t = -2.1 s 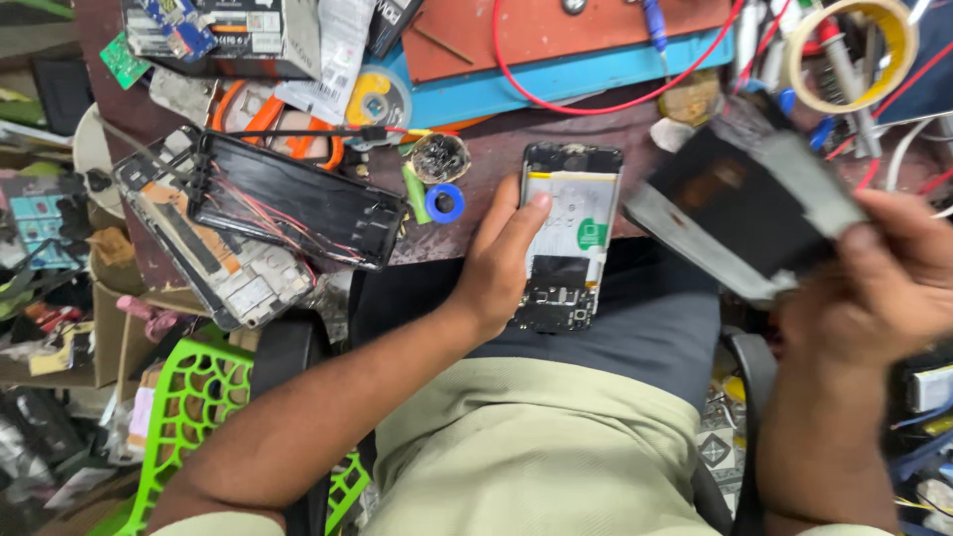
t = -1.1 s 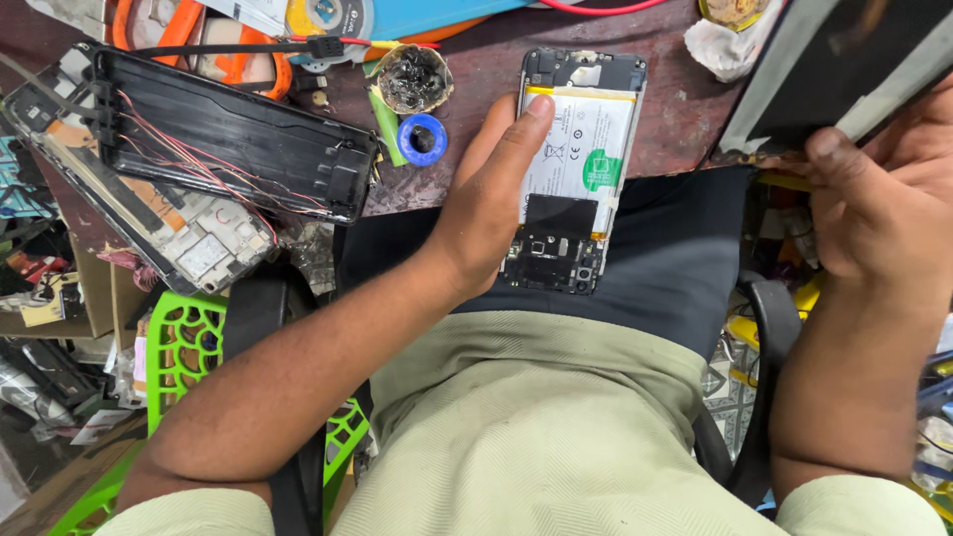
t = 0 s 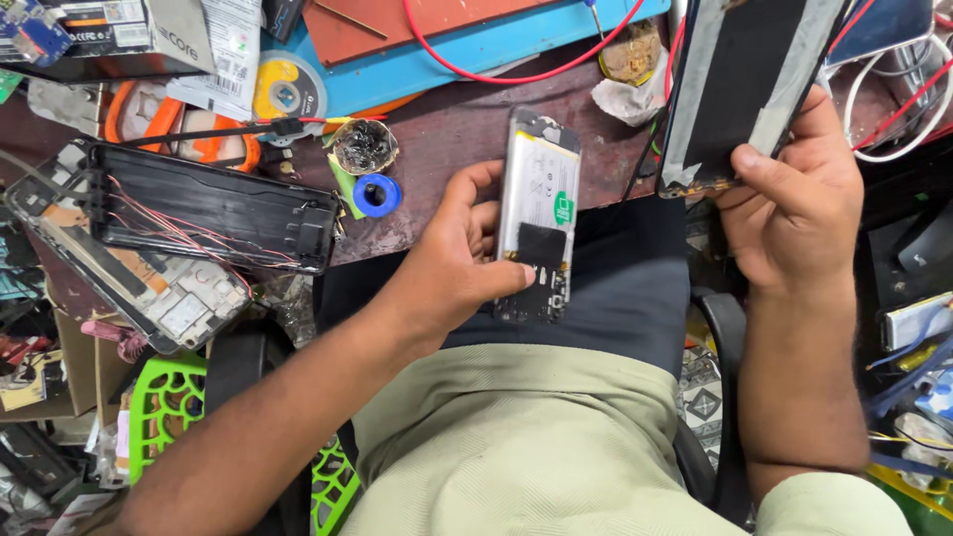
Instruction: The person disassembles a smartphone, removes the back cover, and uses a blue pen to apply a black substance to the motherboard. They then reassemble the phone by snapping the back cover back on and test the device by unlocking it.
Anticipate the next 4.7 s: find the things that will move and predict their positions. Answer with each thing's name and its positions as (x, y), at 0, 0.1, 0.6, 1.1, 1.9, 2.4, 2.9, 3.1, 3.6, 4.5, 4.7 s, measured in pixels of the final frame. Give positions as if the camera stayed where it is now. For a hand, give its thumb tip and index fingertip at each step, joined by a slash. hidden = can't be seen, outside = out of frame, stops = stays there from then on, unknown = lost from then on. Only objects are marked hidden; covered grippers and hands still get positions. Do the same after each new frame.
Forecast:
smartphone body: (538, 216) (540, 213) (543, 191) (536, 190) (490, 223) (486, 215) (488, 139) (461, 136) (463, 152) (550, 255) (553, 260)
blue phone back cover: (744, 74) (745, 74) (730, 94) (724, 110) (605, 207) (600, 198) (585, 170) (553, 181) (542, 199) (523, 303) (527, 311)
left hand: (530, 277)/(516, 171) (527, 277)/(520, 168) (512, 266)/(508, 158) (495, 235)/(516, 150) (418, 141)/(534, 163) (436, 128)/(535, 156) (430, 163)/(516, 156) (484, 219)/(489, 169) (537, 257)/(486, 171) (602, 364)/(523, 236) (604, 368)/(529, 247)
right hand: (746, 153)/(766, 89) (748, 154)/(757, 76) (766, 151)/(679, 99) (801, 167)/(675, 131) (611, 283)/(643, 212) (595, 257)/(665, 197) (570, 236)/(667, 173) (542, 242)/(633, 191) (544, 259)/(640, 253) (588, 301)/(604, 268) (585, 291)/(598, 271)

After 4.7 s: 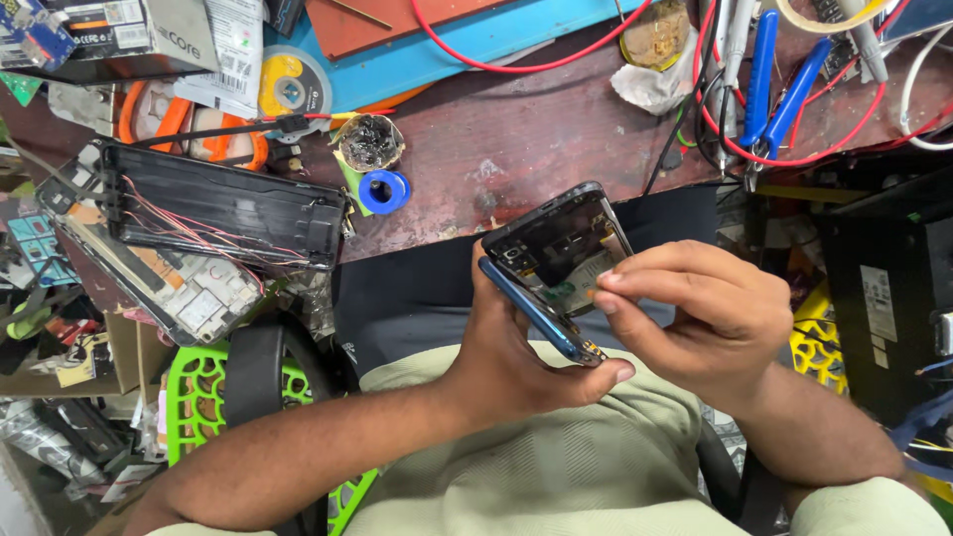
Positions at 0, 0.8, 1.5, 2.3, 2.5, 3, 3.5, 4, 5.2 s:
smartphone body: (569, 259) (580, 285) (599, 319) (603, 341) (606, 341) (585, 275) (583, 250) (560, 281) (577, 220)
blue phone back cover: (541, 311) (564, 378) (572, 406) (577, 422) (581, 425) (563, 342) (528, 288) (522, 305) (577, 220)
left hand: (621, 373)/(544, 245) (644, 420)/(559, 275) (640, 426)/(568, 303) (642, 420)/(575, 317) (642, 418)/(572, 316) (629, 403)/(553, 264) (585, 370)/(518, 201) (577, 373)/(543, 208) (474, 181)/(522, 187)
right hand: (603, 292)/(616, 272) (625, 278)/(657, 273) (637, 302)/(656, 272) (640, 311)/(660, 289) (642, 319)/(655, 289) (652, 263)/(637, 244) (624, 292)/(642, 253) (597, 327)/(616, 293) (626, 259)/(602, 205)

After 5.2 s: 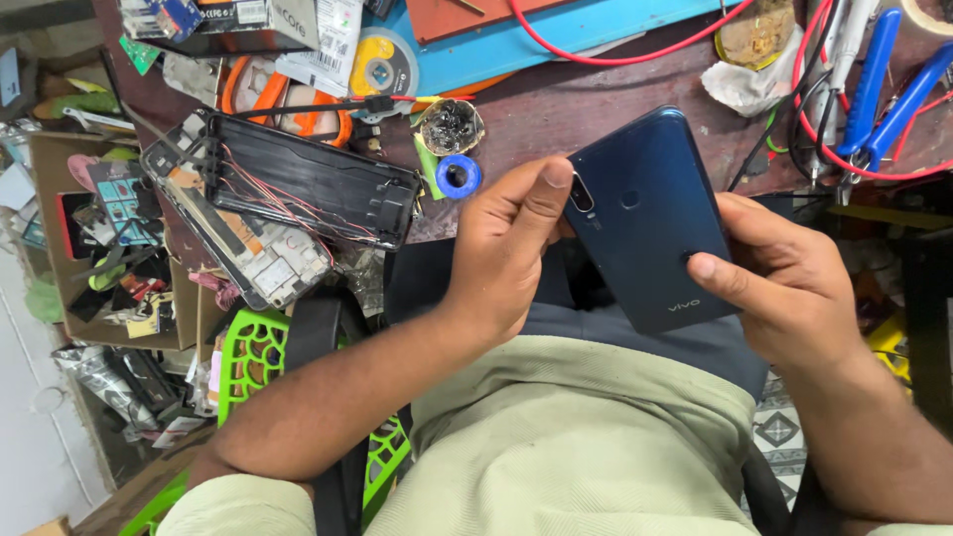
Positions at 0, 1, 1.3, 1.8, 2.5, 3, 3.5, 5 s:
smartphone body: (649, 220) (670, 259) (670, 254) (673, 259) (666, 279) (655, 309) (652, 316) (594, 296)
blue phone back cover: (649, 220) (670, 262) (670, 258) (672, 273) (673, 290) (662, 316) (658, 323) (593, 302)
left hand: (550, 173)/(596, 183) (620, 239)/(615, 222) (636, 271)/(631, 231) (615, 272)/(611, 242) (642, 283)/(629, 249) (646, 305)/(630, 283) (642, 311)/(627, 294) (569, 305)/(576, 259)
right hand: (697, 266)/(675, 208) (716, 283)/(715, 233) (735, 284)/(720, 242) (708, 284)/(752, 247) (699, 312)/(741, 264) (673, 349)/(688, 288) (682, 345)/(693, 302) (635, 323)/(645, 279)

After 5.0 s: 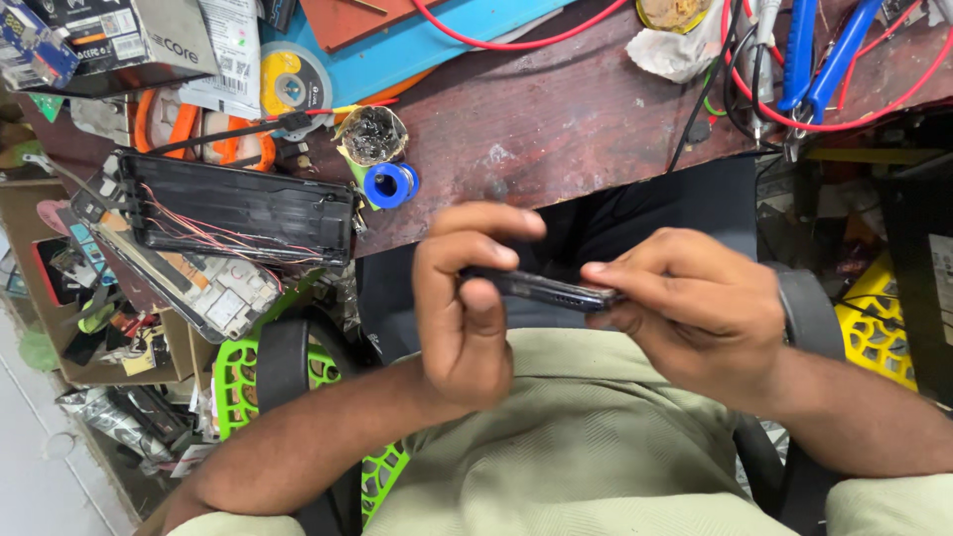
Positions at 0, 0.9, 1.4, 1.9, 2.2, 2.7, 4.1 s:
smartphone body: (539, 289) (554, 268) (529, 260) (566, 264) (604, 295) (539, 248) (606, 204)
blue phone back cover: (539, 295) (556, 305) (527, 290) (564, 310) (604, 287) (584, 259) (606, 204)
left hand: (500, 307)/(510, 255) (529, 325)/(494, 286) (447, 311)/(428, 264) (466, 324)/(459, 273) (582, 318)/(585, 233) (562, 284)/(565, 238) (542, 224)/(525, 189)
right hand: (594, 307)/(593, 264) (640, 281)/(637, 260) (638, 295)/(661, 257) (684, 296)/(688, 252) (708, 305)/(679, 308) (641, 310)/(665, 233) (739, 217)/(770, 183)

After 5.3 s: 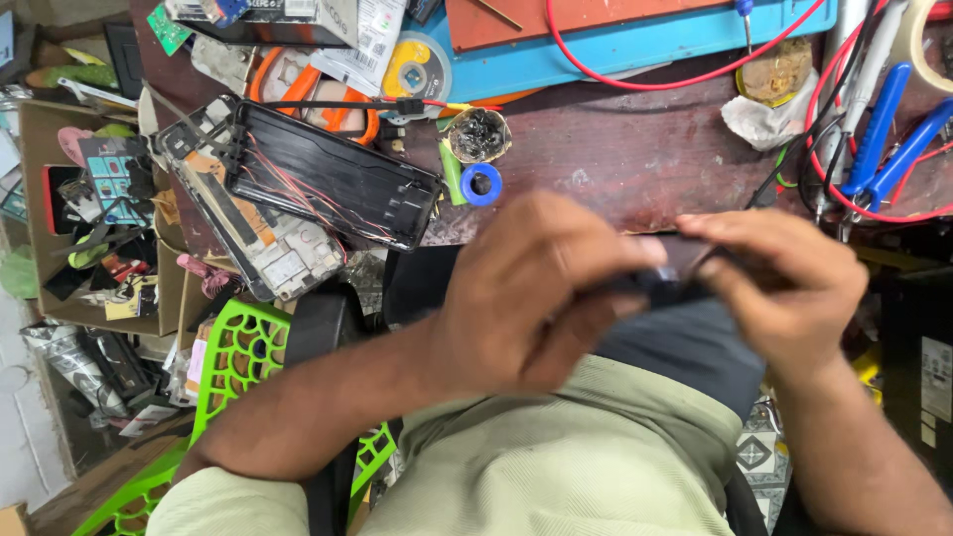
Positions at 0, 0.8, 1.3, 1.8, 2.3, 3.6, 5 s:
smartphone body: (655, 274) (652, 370) (666, 379) (682, 381) (692, 361) (669, 301) (694, 325)
blue phone back cover: (655, 274) (665, 387) (677, 393) (682, 384) (697, 376) (671, 309) (694, 328)
left hand: (643, 298)/(649, 248) (668, 396)/(670, 361) (669, 393)/(673, 377) (672, 398)/(674, 352) (692, 407)/(705, 350) (623, 322)/(631, 287) (641, 345)/(652, 308)
right hand: (714, 260)/(723, 235) (674, 401)/(687, 368) (677, 404)/(692, 375) (729, 400)/(746, 359) (703, 401)/(719, 347) (696, 318)/(707, 287) (762, 339)/(764, 306)

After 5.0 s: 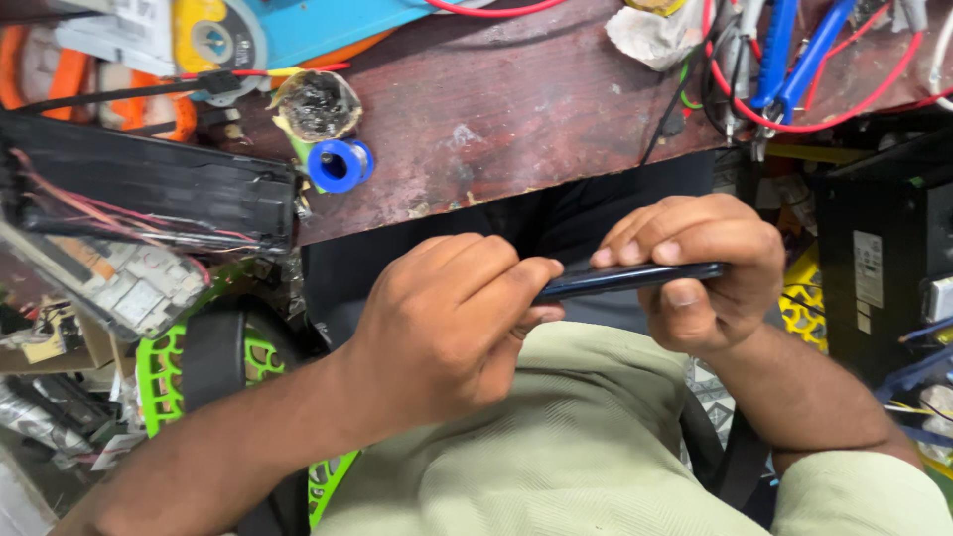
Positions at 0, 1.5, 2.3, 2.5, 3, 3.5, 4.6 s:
smartphone body: (603, 280) (565, 185) (562, 193) (562, 187) (570, 164) (559, 155) (559, 153)
left hand: (551, 312)/(552, 272) (543, 233)/(470, 73) (502, 195)/(484, 88) (529, 226)/(468, 92) (541, 268)/(454, 72) (503, 223)/(440, 63) (504, 225)/(442, 61)
right hand: (674, 283)/(675, 245) (639, 161)/(521, 184) (633, 174)/(511, 197) (635, 163)/(522, 182) (649, 149)/(553, 162) (601, 202)/(570, 139) (590, 249)/(572, 134)

